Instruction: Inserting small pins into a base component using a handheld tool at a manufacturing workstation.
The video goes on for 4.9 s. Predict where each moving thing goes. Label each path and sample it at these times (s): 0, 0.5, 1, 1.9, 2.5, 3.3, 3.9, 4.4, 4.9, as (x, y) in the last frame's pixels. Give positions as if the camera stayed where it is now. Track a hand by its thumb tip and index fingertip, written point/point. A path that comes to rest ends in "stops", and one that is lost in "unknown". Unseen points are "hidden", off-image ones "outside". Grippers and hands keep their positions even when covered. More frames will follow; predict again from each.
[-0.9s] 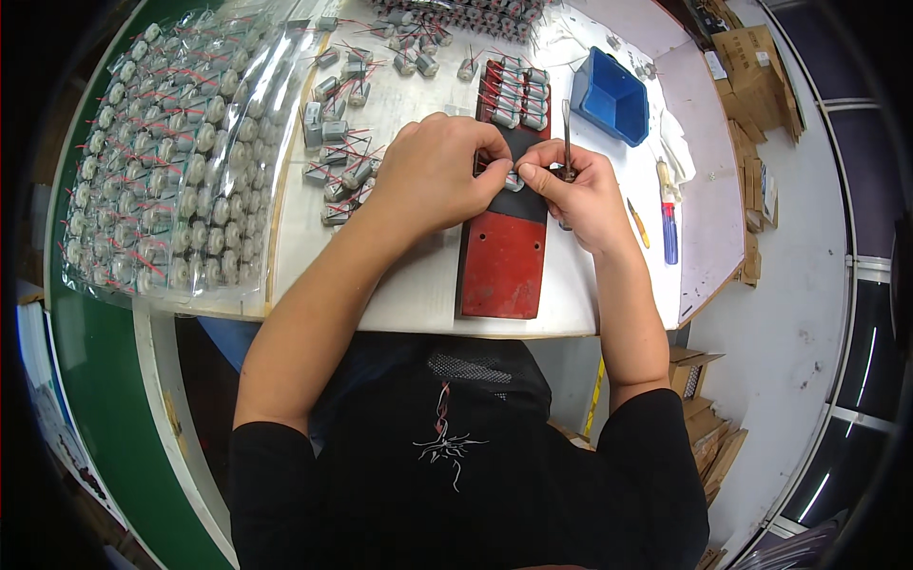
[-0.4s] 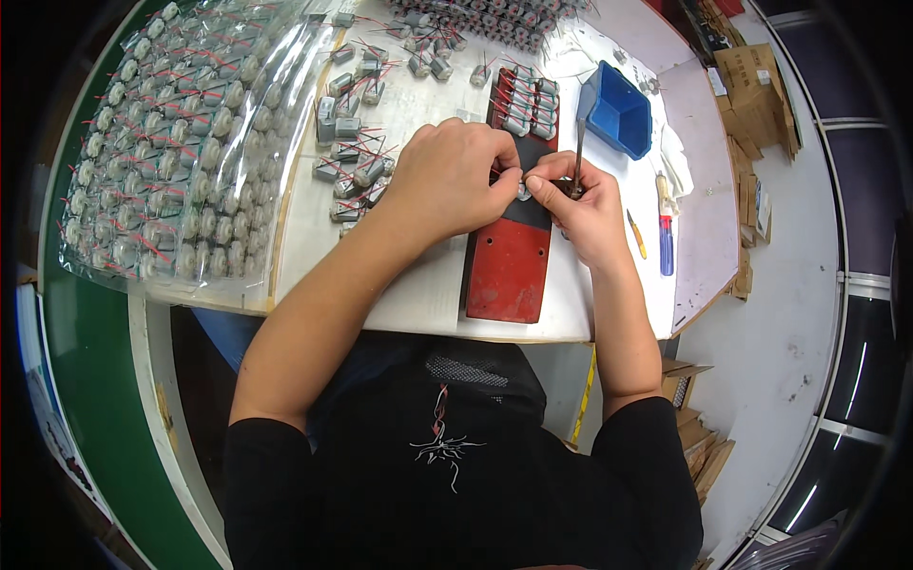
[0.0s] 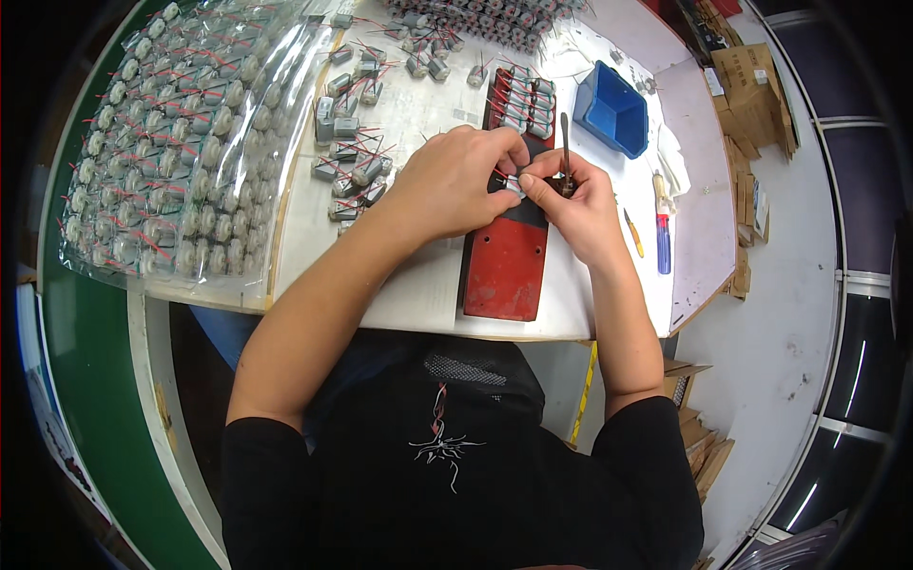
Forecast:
small silver motor with red wires: (514, 185) (513, 185) (519, 190) (518, 194) (517, 195) (517, 194) (537, 150) (536, 143) (536, 141)
thin metal screwdriver-like tool: (565, 154) (569, 157) (554, 158) (569, 162) (544, 193) (545, 198) (562, 170) (569, 173) (571, 173)
left hand: (513, 198)/(513, 164) (517, 200)/(514, 168) (510, 180)/(509, 165) (518, 203)/(521, 180) (519, 206)/(520, 184) (519, 204)/(519, 181) (482, 104)/(502, 92) (467, 78)/(475, 67) (492, 56)/(471, 62)
right hand: (518, 180)/(529, 177) (523, 180)/(529, 178) (522, 181)/(527, 178) (553, 188)/(560, 196) (545, 187)/(567, 211) (541, 193)/(562, 212) (534, 163)/(546, 145) (548, 157)/(556, 146) (558, 154)/(561, 143)

